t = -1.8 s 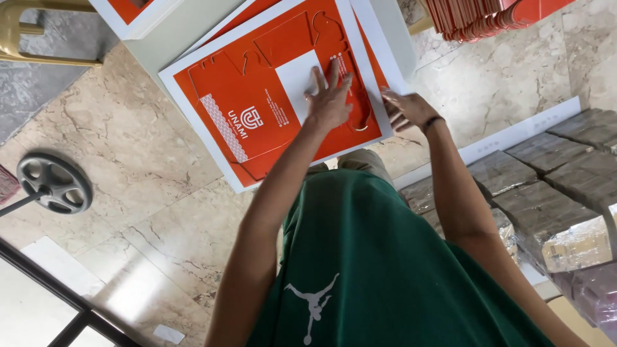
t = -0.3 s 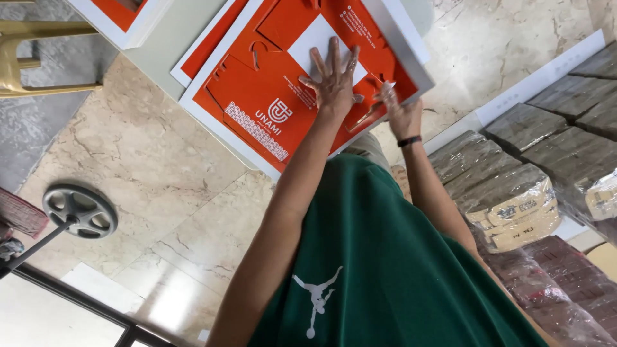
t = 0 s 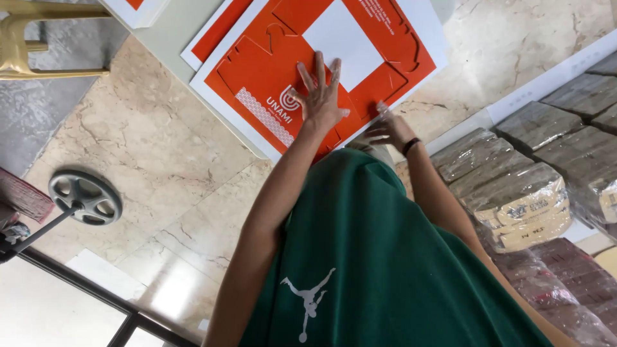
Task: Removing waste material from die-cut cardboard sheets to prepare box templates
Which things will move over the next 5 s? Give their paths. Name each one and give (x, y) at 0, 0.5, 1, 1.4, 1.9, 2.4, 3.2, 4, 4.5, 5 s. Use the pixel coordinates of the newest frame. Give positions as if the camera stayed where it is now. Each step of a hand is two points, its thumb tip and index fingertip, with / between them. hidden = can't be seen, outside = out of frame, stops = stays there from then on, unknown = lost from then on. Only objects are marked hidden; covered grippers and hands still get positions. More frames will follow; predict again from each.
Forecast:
red and white cardboard waste frame: (318, 66) (320, 60) (323, 64) (318, 63) (321, 60) (318, 58) (306, 55) (308, 62) (309, 56) outside
left hand: (350, 111)/(338, 57) (336, 107)/(334, 58) (327, 124)/(334, 85) (326, 117)/(335, 78) (319, 112)/(337, 77) (305, 113)/(307, 78) (289, 144)/(260, 147) (277, 142)/(255, 144) (265, 144)/(240, 147) (126, 3)/(82, 8)
right hand: (381, 102)/(373, 117) (356, 112)/(360, 127) (338, 107)/(360, 121) (338, 109)/(345, 127) (339, 117)/(343, 127) (376, 101)/(374, 124) (398, 17)/outside (385, 12)/outside outside outside

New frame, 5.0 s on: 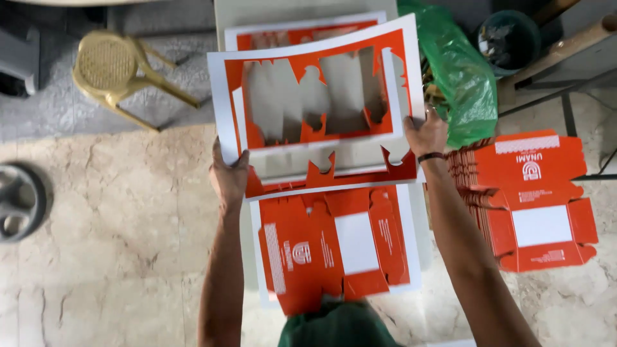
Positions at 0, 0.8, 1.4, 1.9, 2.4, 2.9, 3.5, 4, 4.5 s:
red UNAMI box template: (333, 247) (333, 247) (333, 247) (324, 252) (327, 270) (457, 254) (519, 198) (544, 199) (544, 199)
red and white cardboard waste frame: (318, 111) (309, 78) (318, 101) stops
red UNAMI box template: hidden hidden hidden (337, 192) (337, 192) (337, 192) (337, 192) (322, 222) (330, 229)
red and white cardboard waste frame: (337, 241) (337, 241) (337, 241) (337, 241) (337, 241) (337, 241) (337, 241) (325, 222) (330, 229)
left hand: (246, 152)/(218, 138) (269, 147)/(259, 113) (270, 184)/(251, 156) (266, 257)/(247, 245) (260, 288)/(258, 258) (406, 230)/(416, 206) (512, 201)/(515, 177) (292, 265)/(267, 256) (261, 279)/(252, 273)
right hand: (407, 119)/(423, 108) (353, 126)/(362, 99) (372, 179)/(381, 156) (386, 256)/(397, 242) (394, 275)/(397, 261) (498, 301)/(501, 298) (530, 259)/(532, 264) (546, 269)/(535, 273) (409, 273)/(420, 269)

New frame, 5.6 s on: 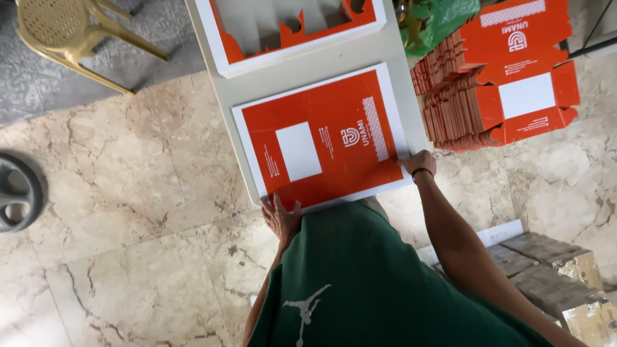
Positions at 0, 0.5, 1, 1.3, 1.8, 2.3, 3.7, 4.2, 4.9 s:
red UNAMI box template: (323, 143) (322, 143) (321, 144) (321, 144) (323, 145) (320, 143) (327, 135) (330, 132) (333, 134)
red and white cardboard waste frame: (323, 143) (322, 143) (321, 144) (321, 144) (323, 145) (320, 144) (326, 136) (328, 133) (333, 133)
left hand: (299, 202)/(275, 192) (282, 201)/(261, 195) (270, 203)/(262, 197) (267, 202)/(259, 197) (279, 190)/(275, 190) (277, 190)/(262, 185) (333, 159)/(309, 137) (386, 143)/(365, 111) (373, 137)/(370, 89)
right hand: (401, 161)/(412, 160) (398, 160)/(411, 160) (395, 160)/(412, 160) (393, 160)/(410, 160) (398, 161)/(411, 160) (398, 162)/(410, 163) (404, 157)/(403, 165) (403, 164)/(412, 174) (386, 68)/(384, 73)

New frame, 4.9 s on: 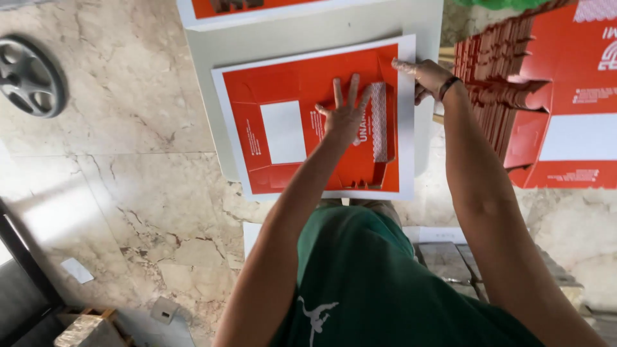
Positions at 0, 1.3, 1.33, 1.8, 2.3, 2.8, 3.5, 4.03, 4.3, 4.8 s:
red UNAMI box template: (316, 125) (316, 126) (315, 127) (323, 145) (325, 135) (326, 142) (324, 136) (321, 141) stops
red and white cardboard waste frame: (316, 123) (316, 126) (315, 127) (325, 147) (328, 137) (328, 145) (325, 137) (322, 142) stops
left hand: (360, 142)/(371, 83) (290, 181)/(325, 169) (290, 181)/(327, 168) (322, 181)/(357, 180) (333, 176)/(364, 155) (329, 172)/(366, 156) (277, 190)/(299, 158) (269, 171)/(296, 149) (266, 172)/(290, 136) (272, 128)/(271, 97)
right hand: (397, 62)/(400, 61) (321, 177)/(317, 180) (320, 177)/(314, 185) (329, 191)/(327, 202) (345, 182)/(336, 184) (333, 190)/(333, 215) (282, 194)/(292, 194) (270, 204)/(274, 205) (257, 210)/(266, 199) (274, 208)/(275, 214)

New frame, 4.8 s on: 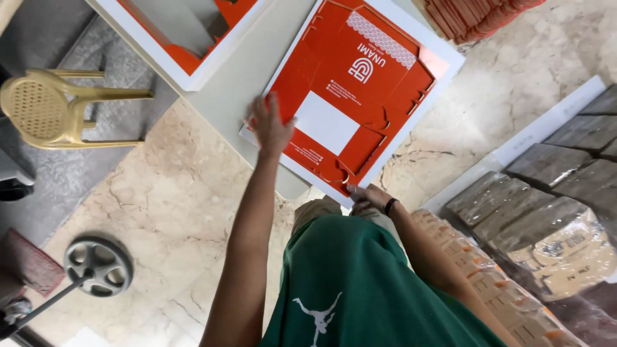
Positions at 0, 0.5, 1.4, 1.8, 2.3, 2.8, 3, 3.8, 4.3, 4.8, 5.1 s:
red UNAMI box template: (347, 96) (335, 137) (322, 130) (310, 120) (305, 122) (307, 122) (313, 116) (332, 106) (334, 107) (330, 98) (330, 94)
red and white cardboard waste frame: (347, 96) (334, 138) (326, 132) (311, 119) (302, 114) (305, 116) (313, 109) (334, 101) (337, 102) (331, 94) (328, 89)
left hand: (296, 119)/(279, 92) (308, 207)/(300, 207) (382, 179)/(386, 181) (389, 144)/(380, 124) (376, 117)/(371, 86) (363, 133)/(358, 90) (384, 127)/(371, 75) (362, 137)/(352, 93) (364, 136)/(347, 91) (352, 131)/(335, 96) (352, 125)/(335, 85)
right hand: (347, 183)/(352, 194) (406, 151)/(416, 150) (402, 135)/(399, 137) (391, 102)/(404, 111) (382, 98)/(405, 107) (407, 122)/(405, 127) (406, 112)/(403, 114) (391, 120)/(387, 141) (367, 133)/(381, 154) (365, 110)/(378, 127) (360, 103)/(370, 125)

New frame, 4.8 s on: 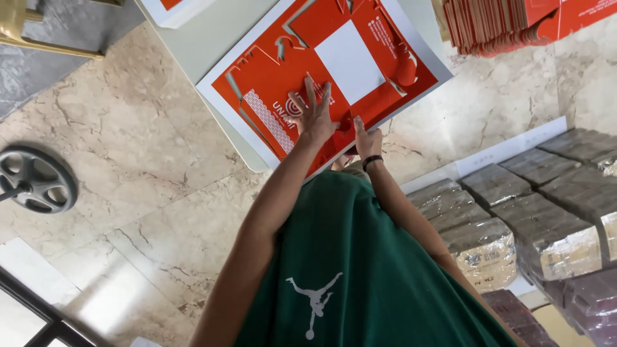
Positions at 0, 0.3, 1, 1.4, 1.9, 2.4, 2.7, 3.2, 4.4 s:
red and white cardboard waste frame: (324, 81) (323, 74) (321, 73) (316, 74) (321, 76) (330, 79) outside outside outside
left hand: (335, 123)/(328, 83) (337, 116)/(330, 71) (331, 107)/(317, 77) (281, 135)/(249, 135) (271, 137)/(245, 137) (265, 148)/(237, 149) (207, 65)/(173, 62) outside (215, 5)/outside
right hand: (353, 109)/(361, 128) (350, 102)/(354, 125) (381, 125)/(374, 146) (398, 49)/(426, 23) (395, 36)/(411, 19) (419, 29)/(434, 6) outside outside outside

